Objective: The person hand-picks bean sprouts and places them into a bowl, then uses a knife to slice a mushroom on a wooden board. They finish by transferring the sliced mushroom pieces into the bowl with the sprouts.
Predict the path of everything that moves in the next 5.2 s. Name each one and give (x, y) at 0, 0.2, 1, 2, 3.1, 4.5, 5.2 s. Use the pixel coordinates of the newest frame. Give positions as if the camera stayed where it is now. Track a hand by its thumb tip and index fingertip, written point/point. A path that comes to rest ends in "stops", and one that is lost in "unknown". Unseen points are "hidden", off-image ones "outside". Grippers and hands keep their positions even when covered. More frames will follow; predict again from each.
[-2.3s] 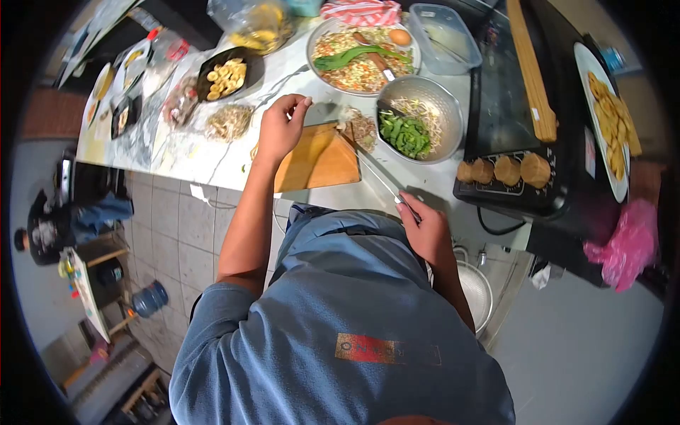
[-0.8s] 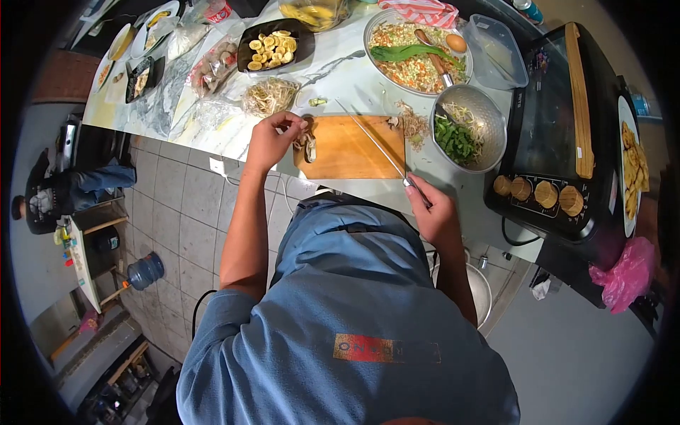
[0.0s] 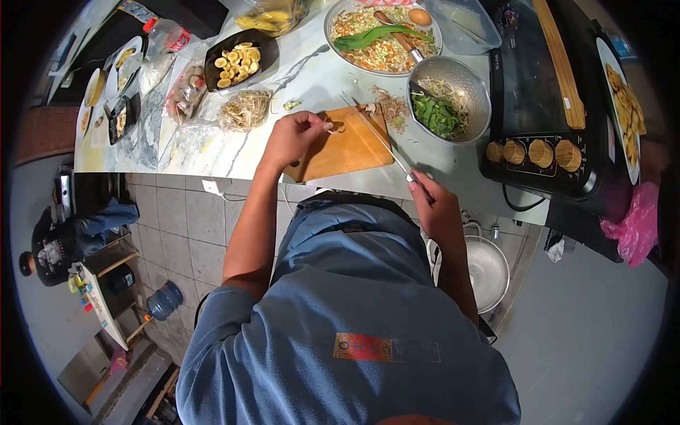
long steel kitchen knife: (389, 148) (392, 147) (387, 169) (397, 164) (442, 195) (414, 169) (396, 165)
pale bean sprout: (334, 130) (349, 133) (348, 136) (348, 133) hidden hidden hidden
left hand: (326, 125)/(320, 129) (346, 129)/(338, 129) (343, 133)/(336, 129) (342, 131)/(335, 128) (446, 99)/(447, 92) (338, 114)/(335, 113) (338, 129)/(335, 125)
right hand: (411, 186)/(414, 176) (415, 189)/(417, 178) (412, 202)/(412, 194) (412, 203)/(416, 190) (449, 233)/(453, 223) (436, 202)/(438, 190) (417, 200)/(418, 190)

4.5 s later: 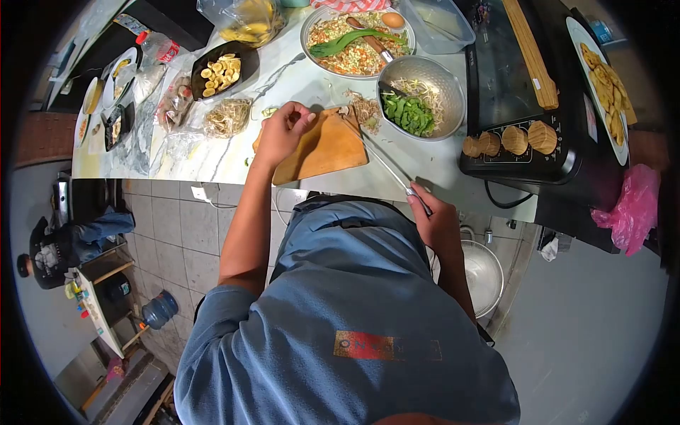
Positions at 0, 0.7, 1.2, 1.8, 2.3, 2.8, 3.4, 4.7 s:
long steel kitchen knife: (387, 167) (369, 164) (355, 164) (353, 160) (399, 162) (407, 180) (370, 167) (373, 150)
pale bean sprout: hidden (314, 128) (312, 132) (313, 130) (334, 105) hidden hidden hidden
left hand: (311, 117)/(308, 117) (312, 132)/(310, 129) (310, 133)/(304, 131) (309, 132)/(305, 132) (327, 106)/(325, 104) (400, 81)/(399, 67) (299, 86)/(296, 84) (311, 130)/(307, 128)
right hand: (410, 198)/(412, 187) (390, 198)/(392, 188) (377, 193)/(380, 183) (373, 192)/(378, 182) (412, 196)/(416, 188) (418, 217)/(423, 206) (397, 197)/(399, 184) (399, 181)/(400, 171)

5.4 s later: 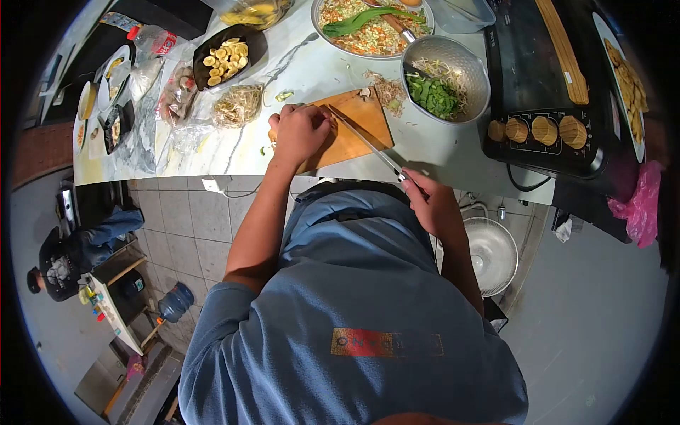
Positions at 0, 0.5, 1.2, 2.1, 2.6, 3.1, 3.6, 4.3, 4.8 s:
long steel kitchen knife: (377, 150) (374, 151) (391, 143) (436, 163) (446, 171) (408, 151) (383, 141) (392, 137) (382, 146)
pale bean sprout: hidden hidden hidden hidden hidden hidden (294, 134) (318, 129) (335, 126)
left hand: (330, 124)/(323, 120) (329, 123)/(323, 123) (329, 123)/(324, 122) (389, 79)/(384, 74) (432, 57)/(424, 48) (304, 84)/(302, 82) (294, 140)/(289, 133) (336, 122)/(329, 114) (334, 129)/(327, 121)
right hand: (405, 184)/(405, 175) (399, 185)/(400, 176) (404, 180)/(410, 168) (453, 199)/(455, 188) (463, 206)/(464, 193) (440, 178)/(437, 165) (414, 164)/(412, 150) (418, 170)/(419, 160) (409, 177)/(409, 168)

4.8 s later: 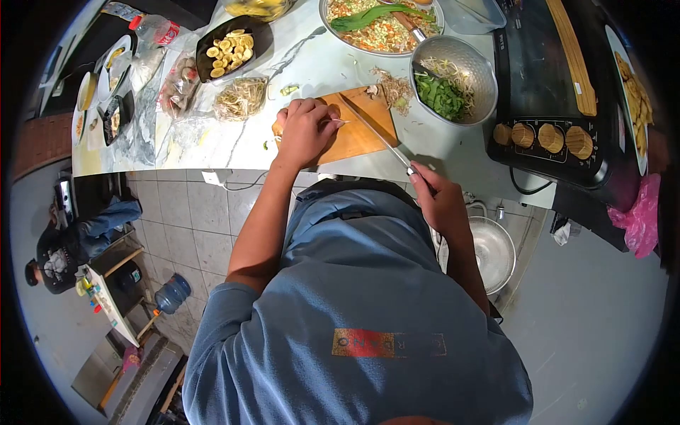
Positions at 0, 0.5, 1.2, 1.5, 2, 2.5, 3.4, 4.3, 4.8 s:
long steel kitchen knife: (388, 145) (383, 145) (414, 135) (419, 140) (432, 151) (430, 153) (386, 144) (379, 147) (429, 139)
pale bean sprout: (340, 122) (342, 117) (338, 101) (336, 93) (357, 73) (363, 74) (341, 119) (340, 120) (347, 103)
left hand: (340, 125)/(332, 117) (338, 118)/(331, 116) (333, 108)/(326, 107) (332, 99)/(328, 98) (349, 79)/(347, 77) (355, 76)/(355, 69) (333, 120)/(336, 116) (331, 122)/(334, 118) (336, 110)/(338, 105)
right hand: (414, 178)/(414, 167) (408, 180)/(410, 170) (430, 171)/(434, 160) (434, 174)/(436, 162) (447, 186)/(447, 173) (448, 190)/(447, 177) (414, 178)/(414, 167) (403, 182)/(406, 174) (443, 178)/(447, 166)

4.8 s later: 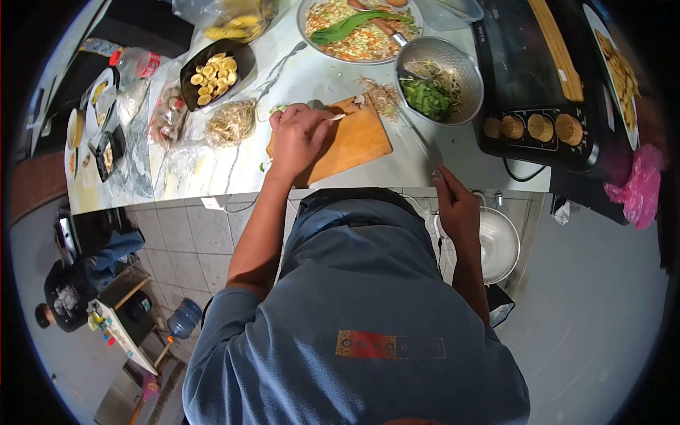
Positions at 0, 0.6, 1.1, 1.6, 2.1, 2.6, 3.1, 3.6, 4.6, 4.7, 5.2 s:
long steel kitchen knife: (421, 143) (445, 173) (415, 154) (384, 139) (390, 139) (384, 146) (384, 145) (410, 138) (442, 163) (431, 160) (379, 163)
pale bean sprout: hidden hidden hidden (304, 149) (333, 125) (339, 125) (339, 125) (337, 122) hidden hidden hidden
left hand: (327, 126)/(328, 120) (429, 62)/(423, 50) (314, 80)/(306, 77) (305, 158)/(295, 151) (328, 131)/(323, 130) (334, 128)/(326, 128) (334, 128)/(327, 129) (334, 126)/(326, 127) (386, 71)/(383, 61) (348, 75)/(343, 63) (275, 140)/(268, 139)
right hand: (439, 180)/(442, 167) (459, 208)/(461, 195) (443, 184)/(442, 170) (422, 162)/(417, 148) (423, 166)/(420, 155) (416, 174)/(414, 164) (415, 174)/(415, 163) (432, 169)/(432, 157) (461, 195)/(458, 184) (456, 190)/(453, 177) (416, 181)/(411, 169)

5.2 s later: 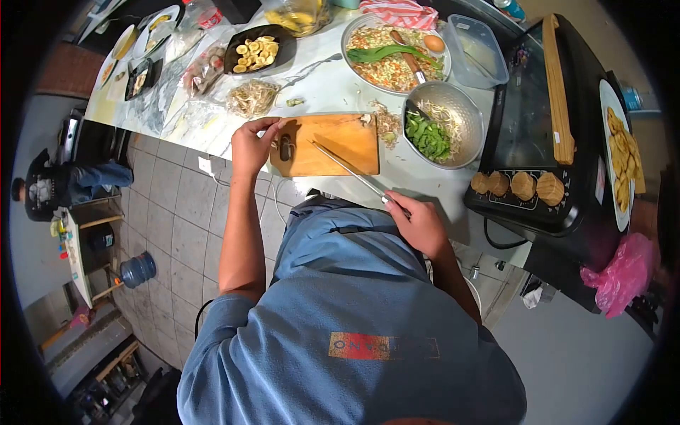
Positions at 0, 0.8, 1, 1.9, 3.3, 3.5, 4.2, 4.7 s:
long steel kitchen knife: (361, 177) (339, 166) (359, 164) (395, 163) (384, 159) (388, 162) (390, 162) (363, 153)
left hand: (281, 123)/(276, 121) (277, 131)/(275, 126) (280, 136)/(280, 130) (301, 147)/(295, 134) (329, 169)/(333, 128) (329, 168)/(333, 128) (329, 167)/(333, 128) (280, 132)/(280, 124)
right hand: (389, 204)/(389, 194) (359, 197)/(363, 186) (372, 197)/(378, 188) (401, 208)/(413, 194) (397, 193)/(387, 206) (400, 196)/(394, 206) (391, 202)/(404, 193) (375, 192)/(386, 182)

